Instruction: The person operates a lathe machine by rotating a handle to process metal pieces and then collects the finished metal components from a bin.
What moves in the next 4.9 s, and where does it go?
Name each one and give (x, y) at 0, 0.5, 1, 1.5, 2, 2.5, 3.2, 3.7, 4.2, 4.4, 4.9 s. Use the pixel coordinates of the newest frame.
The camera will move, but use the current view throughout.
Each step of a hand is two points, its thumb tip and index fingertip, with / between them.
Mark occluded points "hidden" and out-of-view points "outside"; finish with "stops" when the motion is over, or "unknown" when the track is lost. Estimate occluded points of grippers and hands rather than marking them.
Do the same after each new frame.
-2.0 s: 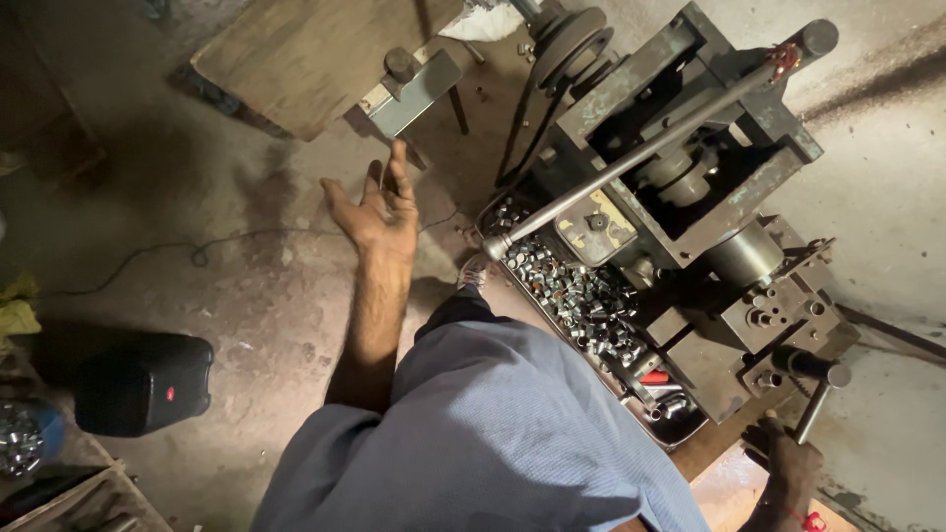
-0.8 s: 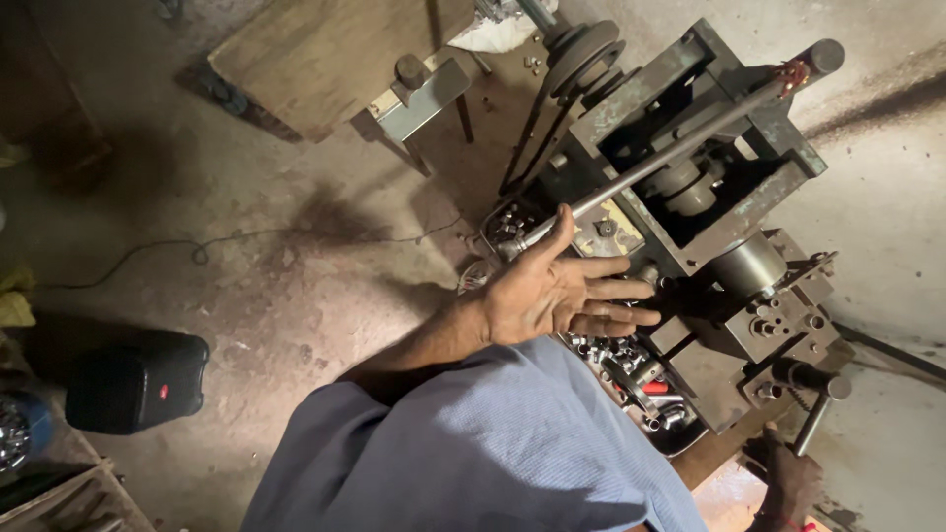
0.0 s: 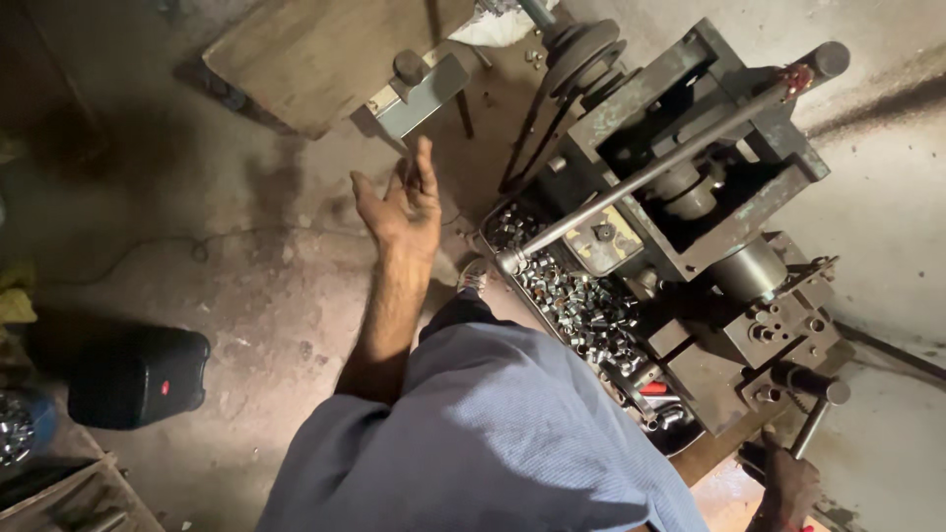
long steel lever with knob end: (670, 160) (670, 160) (670, 160) (670, 160) (670, 160) (670, 160) (670, 160) (670, 160) (670, 160) (670, 160) (738, 200)
left hand: (349, 166)/(419, 145) (274, 175)/(269, 155) (230, 197)/(293, 149) (118, 163)/(178, 66) (538, 237)/(546, 180) (542, 237)/(474, 97) (503, 233)/(460, 137) (529, 150)/(479, 94) (405, 258)/(398, 260) (402, 263)/(402, 267) (378, 257)/(417, 244)
right hand: (766, 427)/(758, 446) (768, 438)/(760, 454) (760, 430)/(753, 445) (773, 437)/(771, 473) (777, 430)/(764, 447) (779, 441)/(758, 449) (780, 452)/(790, 483) (788, 462)/(836, 485) (665, 417)/(681, 411) (621, 408)/(624, 402) (584, 392)/(587, 389)

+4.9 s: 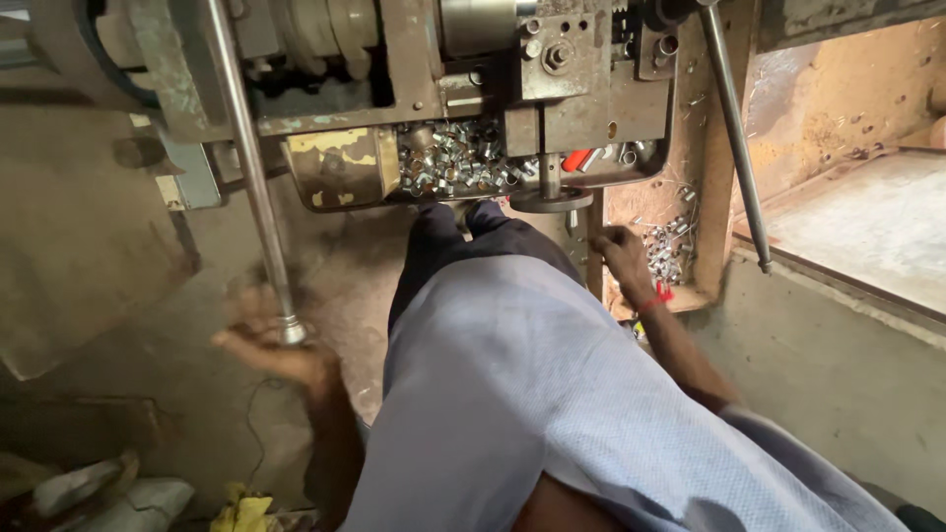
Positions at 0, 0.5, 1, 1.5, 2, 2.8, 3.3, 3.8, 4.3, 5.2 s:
long steel lever with knob end: (241, 118) (402, 35) (332, 15) (319, 5) (293, 21) (296, 24) (301, 28) (292, 21) (280, 28) (288, 43)
round metal lathe handwheel: (550, 199) (619, 220) (623, 225) (622, 213) (632, 202) (633, 202) (643, 187) (645, 173) (642, 178) (628, 203)
left hand: (231, 360)/(253, 319) (232, 264)/(210, 235) (121, 278)/(128, 243) (143, 273)/(114, 254) (105, 257)/(83, 249) (97, 253)/(99, 240) (118, 252)/(93, 244) (106, 254)/(122, 247) (113, 269)/(109, 258) (112, 275)/(89, 258)
right hand: (589, 246)/(595, 236) (561, 227)/(556, 228) (564, 234)/(565, 235) (559, 233)/(564, 238) (555, 241)/(546, 252) (622, 262)/(616, 265) (605, 247)/(587, 262) (660, 232)/(619, 261) (668, 225)/(629, 261) (573, 260)/(571, 251)

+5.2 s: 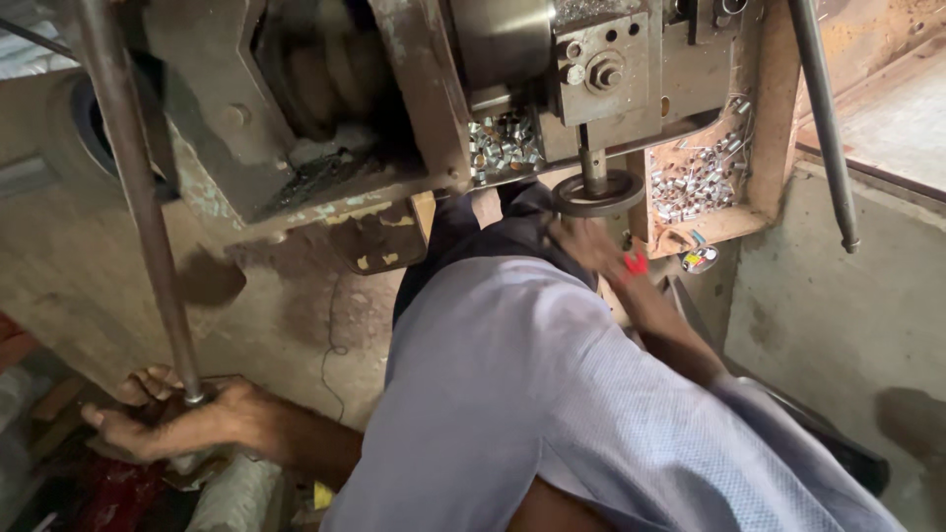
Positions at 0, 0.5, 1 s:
left hand: (104, 427)/(83, 409) (83, 425)/(77, 407) (82, 427)/(77, 407)
right hand: (567, 226)/(565, 212) (554, 217)/(554, 213) (577, 222)/(576, 232)

